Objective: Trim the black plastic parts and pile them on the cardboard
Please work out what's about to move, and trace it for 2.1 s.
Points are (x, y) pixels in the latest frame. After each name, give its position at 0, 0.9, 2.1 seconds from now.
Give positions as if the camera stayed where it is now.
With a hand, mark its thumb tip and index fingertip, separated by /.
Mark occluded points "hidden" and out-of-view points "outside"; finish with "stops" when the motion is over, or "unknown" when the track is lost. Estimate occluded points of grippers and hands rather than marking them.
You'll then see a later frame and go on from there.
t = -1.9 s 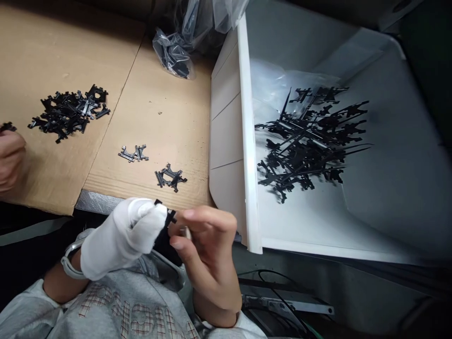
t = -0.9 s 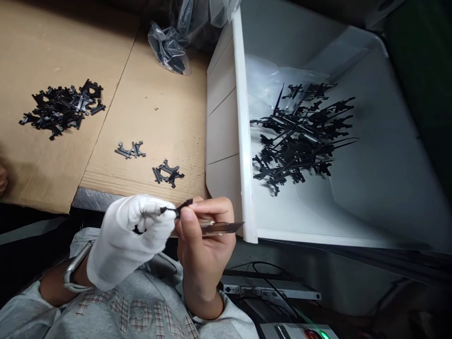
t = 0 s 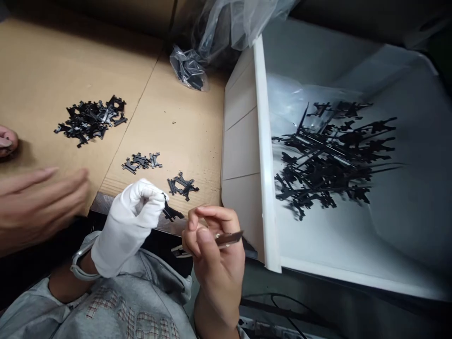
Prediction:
metal utility knife: (222, 240) (184, 242) (196, 231)
black plastic part: (170, 211) (157, 238) (160, 261)
left hand: (135, 184)/(140, 199) (180, 211)/(158, 229) (187, 221)/(167, 244)
right hand: (198, 219)/(197, 213) (165, 248)/(157, 207) (178, 236)/(179, 211)

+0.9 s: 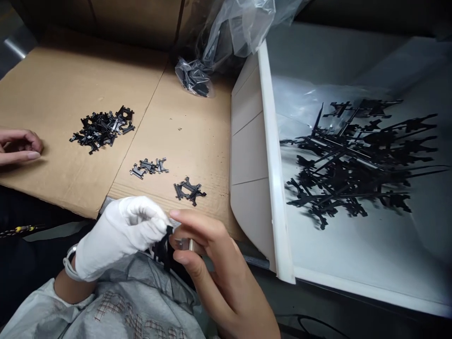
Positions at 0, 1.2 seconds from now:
metal utility knife: (188, 245) (200, 236)
black plastic part: (162, 241) (165, 262)
left hand: (184, 215)/(163, 232) (191, 224)/(173, 248)
right hand: (170, 251)/(161, 210) (183, 239)/(183, 215)

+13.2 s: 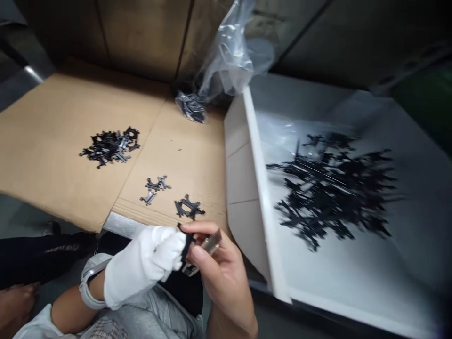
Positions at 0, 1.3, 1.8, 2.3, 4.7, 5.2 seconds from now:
metal utility knife: (206, 248) (156, 190) (162, 218) (184, 232) (179, 250) (184, 252)
black plastic part: (186, 243) (129, 206) (129, 204) (157, 226) hidden hidden
left hand: (182, 234)/(174, 260) (134, 202)/(123, 217) (134, 201)/(130, 207) (126, 200)/(141, 214) unknown
right hand: (182, 237)/(170, 229) (153, 195)/(143, 194) (136, 203)/(137, 201) (155, 220)/(162, 224) (166, 260)/(166, 230) (171, 264)/(172, 233)

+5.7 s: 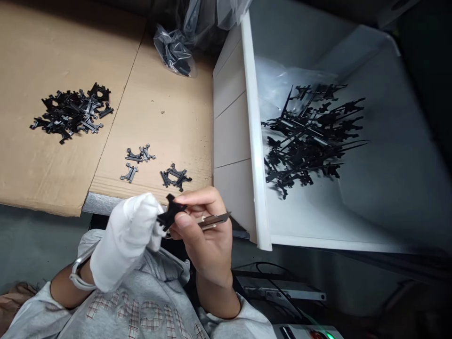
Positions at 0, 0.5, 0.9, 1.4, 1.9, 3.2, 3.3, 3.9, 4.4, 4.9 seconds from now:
metal utility knife: (210, 221) (198, 229) (183, 234) (170, 234) (173, 227) (199, 200) (194, 199) (189, 204) (190, 199) (180, 197)
black plastic part: (170, 213) (169, 216) (159, 213) (160, 208) (161, 214) (120, 192) (122, 189) (110, 168) hidden hidden
black plastic part: (129, 172) (129, 172) (129, 172) (129, 172) (129, 172) (129, 172) (129, 172) (115, 171) (94, 128) (87, 139)
left hand: (155, 192)/(162, 226) (167, 189)/(164, 207) (158, 189)/(153, 201) (164, 191)/(166, 205) (163, 195)/(167, 212) (115, 175)/(120, 181) (118, 171)/(119, 177) (112, 165)/(108, 174) (87, 130)/(86, 132) (131, 157)/(127, 155)
right hand: (171, 211)/(176, 205) (162, 224)/(167, 222) (186, 248)/(171, 204) (164, 245)/(152, 223) (167, 238)/(163, 219) (193, 204)/(188, 187) (188, 201)/(184, 186) (181, 205)/(178, 192) (187, 203)/(182, 186) (180, 200)/(174, 181)

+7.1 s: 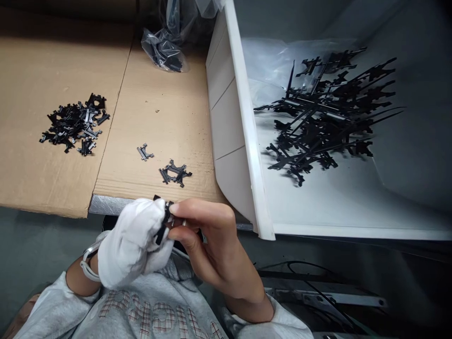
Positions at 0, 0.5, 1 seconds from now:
right hand: (162, 229)/(162, 209) (161, 229)/(165, 204) (166, 220)/(165, 201)

